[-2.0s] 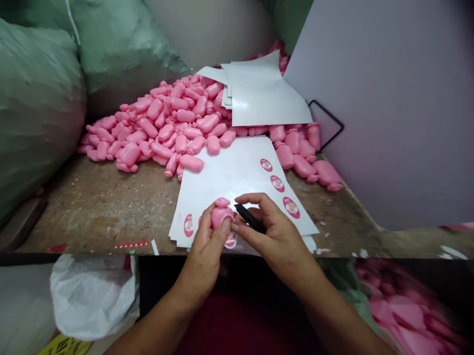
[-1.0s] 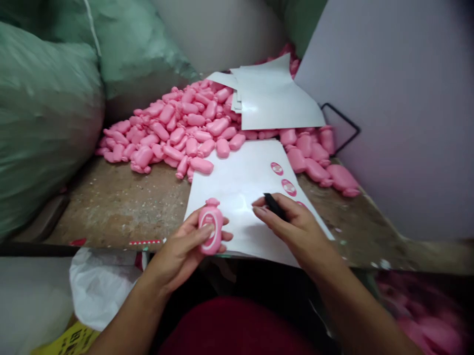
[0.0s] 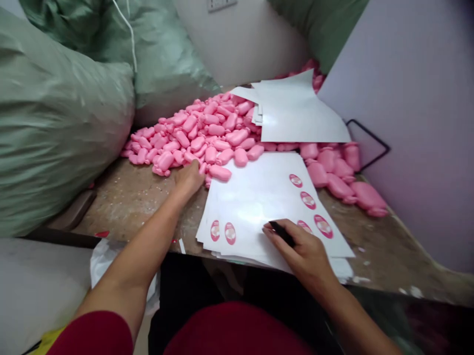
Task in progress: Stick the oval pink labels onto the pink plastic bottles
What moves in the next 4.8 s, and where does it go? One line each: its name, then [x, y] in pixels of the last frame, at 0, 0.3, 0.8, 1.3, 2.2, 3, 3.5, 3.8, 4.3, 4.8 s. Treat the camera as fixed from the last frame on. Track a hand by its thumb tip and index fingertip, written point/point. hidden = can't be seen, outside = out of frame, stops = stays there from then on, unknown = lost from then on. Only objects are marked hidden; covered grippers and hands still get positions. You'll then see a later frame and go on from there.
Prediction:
pink plastic bottle: [202, 169] [190, 174] [201, 203] [222, 212] [222, 211] [233, 273] [235, 279] stops
black craft knife: [281, 233] [287, 234] [284, 221] [255, 230] [254, 231] [260, 237] [248, 251] stops
left hand: [208, 172]/[204, 171] [190, 177]/[181, 174] [204, 199]/[204, 191] [231, 209]/[222, 198] [228, 208]/[221, 198] [223, 267]/[240, 258] [227, 273]/[240, 261] [225, 274]/[240, 264] stops
right hand: [267, 231]/[264, 231] [271, 230]/[268, 233] [275, 220]/[272, 218] [251, 229]/[249, 230] [250, 230]/[250, 230] [260, 237]/[252, 235] [255, 248]/[246, 251] [255, 247]/[246, 251] [253, 246]/[241, 247] [253, 248]/[249, 251]

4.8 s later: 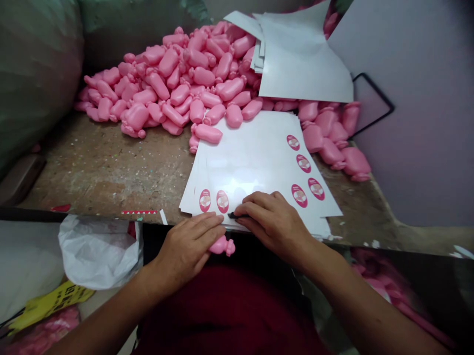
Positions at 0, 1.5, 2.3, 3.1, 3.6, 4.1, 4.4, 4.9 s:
pink plastic bottle: [218, 245] [226, 213] [232, 209] stops
black craft knife: [234, 215] [339, 180] [265, 202] stops
oval pink label: [222, 201] [293, 193] [240, 216] [239, 215] [235, 214] [235, 212] [239, 214] [237, 216]
left hand: [209, 241]/[225, 230] [242, 204]/[239, 196] [212, 181]/[239, 185] [229, 185]/[237, 183] [224, 186]/[236, 182] [222, 187]/[235, 183] [225, 185]/[236, 184] [218, 186]/[235, 183]
right hand: [240, 213]/[235, 216] [291, 181]/[290, 193] [240, 201]/[245, 212] [240, 199]/[244, 212] [235, 199]/[243, 210] [236, 200]/[238, 208] [240, 198]/[243, 207] [237, 202]/[246, 212]

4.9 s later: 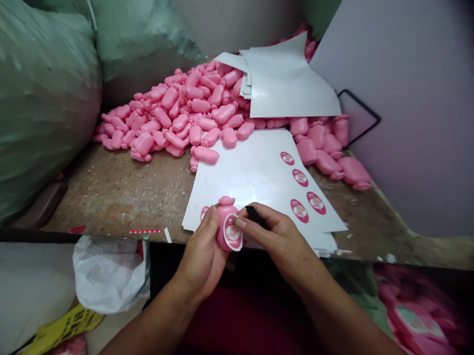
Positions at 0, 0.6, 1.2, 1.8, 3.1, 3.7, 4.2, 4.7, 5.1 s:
pink plastic bottle: [228, 226] [226, 224] [227, 222] [228, 220] [101, 264] hidden hidden hidden hidden
pink plastic bottle: [206, 155] [206, 155] [206, 155] [206, 155] [206, 155] [214, 154] [196, 189] [224, 201] [238, 218]
black craft knife: [256, 217] [254, 214] [250, 217] [255, 210] [276, 210] [320, 208] [306, 221] [271, 204] [283, 206]
white label backing sheet: [258, 182] [258, 182] [258, 182] [258, 182] [258, 182] [258, 182] [247, 185] [231, 185] [228, 185]
left hand: [215, 205]/[230, 201] [215, 203]/[227, 200] [218, 204]/[225, 199] [240, 221]/[236, 199] [111, 255]/[108, 247] [209, 159]/[215, 154] [204, 191]/[191, 182] [232, 200]/[229, 187] [249, 226]/[254, 209]
right hand: [231, 219]/[241, 229] [230, 215]/[239, 224] [230, 214]/[236, 223] [229, 212]/[242, 210] [252, 210]/[253, 202] [301, 204]/[298, 196] [287, 217]/[283, 213] [265, 204]/[260, 205] [277, 207]/[272, 206]

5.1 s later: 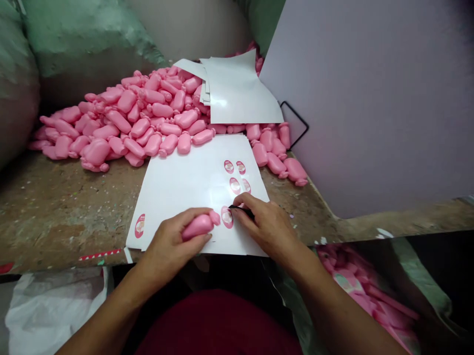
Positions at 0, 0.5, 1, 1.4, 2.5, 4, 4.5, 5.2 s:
pink plastic bottle: [199, 227] [223, 236] [223, 236] [223, 236] [221, 268] [187, 231] [192, 238] [196, 229]
black craft knife: [241, 208] [243, 209] [243, 208] [242, 208] [238, 235] [234, 231] [269, 201] [223, 224]
oval pink label: [227, 217] [227, 217] [227, 217] [227, 217] [227, 217] [222, 200] [242, 209] [201, 240]
left hand: [209, 233]/[214, 214] [213, 241]/[233, 225] [214, 241]/[234, 224] [216, 241]/[233, 224] [208, 264]/[231, 252] [204, 232]/[209, 214] [210, 235]/[213, 221] [181, 205]/[201, 204]
right hand: [237, 210]/[233, 208] [239, 208]/[237, 208] [240, 208]/[237, 209] [238, 207]/[237, 210] [247, 233]/[238, 235] [241, 234]/[219, 225] [243, 202]/[248, 209] [203, 226]/[210, 239]

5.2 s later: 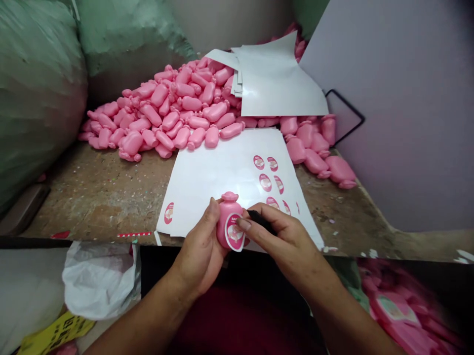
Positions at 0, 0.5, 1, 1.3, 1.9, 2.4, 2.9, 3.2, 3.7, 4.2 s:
pink plastic bottle: [229, 221] [229, 220] [230, 219] [230, 218] [231, 223] [106, 250] hidden hidden hidden hidden
black craft knife: [258, 219] [258, 216] [258, 216] [259, 216] [260, 208] [287, 212] [310, 215] [300, 227] stops
left hand: [213, 196]/[233, 197] [214, 194]/[235, 197] [224, 200]/[236, 197] [234, 211]/[235, 195] [253, 248]/[237, 201] [123, 252]/[128, 233] unknown
right hand: [237, 219]/[242, 233] [235, 216]/[241, 228] [235, 214]/[242, 228] [238, 213]/[244, 227] [235, 211]/[243, 206] unknown

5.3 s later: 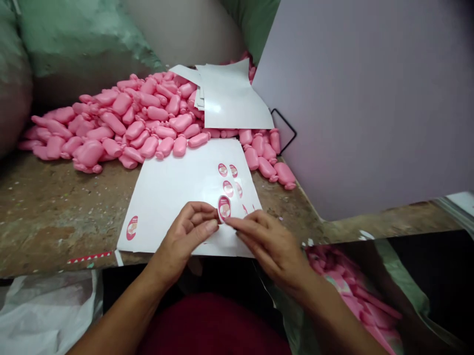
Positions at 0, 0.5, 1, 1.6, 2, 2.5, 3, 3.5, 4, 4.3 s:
pink plastic bottle: [133, 155] [133, 155] [145, 176] [170, 221] [175, 234] [175, 234] [176, 226] [175, 227] [182, 232] [181, 232]
black craft knife: [238, 233] [270, 207] [241, 214] [203, 222] [204, 226] [203, 225] [198, 243] [194, 240] [209, 222] [205, 224]
oval pink label: [224, 208] [245, 211] [223, 224] [193, 241] [188, 239] [187, 240] [195, 281] [186, 276] [193, 237] [189, 241]
left hand: [217, 223]/[214, 214] [184, 216]/[183, 201] [132, 157]/[129, 150] [164, 214]/[164, 204] [161, 210]/[180, 209] [150, 209]/[181, 207] [167, 208]/[182, 204] [168, 210]/[179, 205] [171, 212]/[185, 209] [169, 211]/[183, 208]
right hand: [247, 227]/[231, 222] [237, 209]/[240, 215] unknown

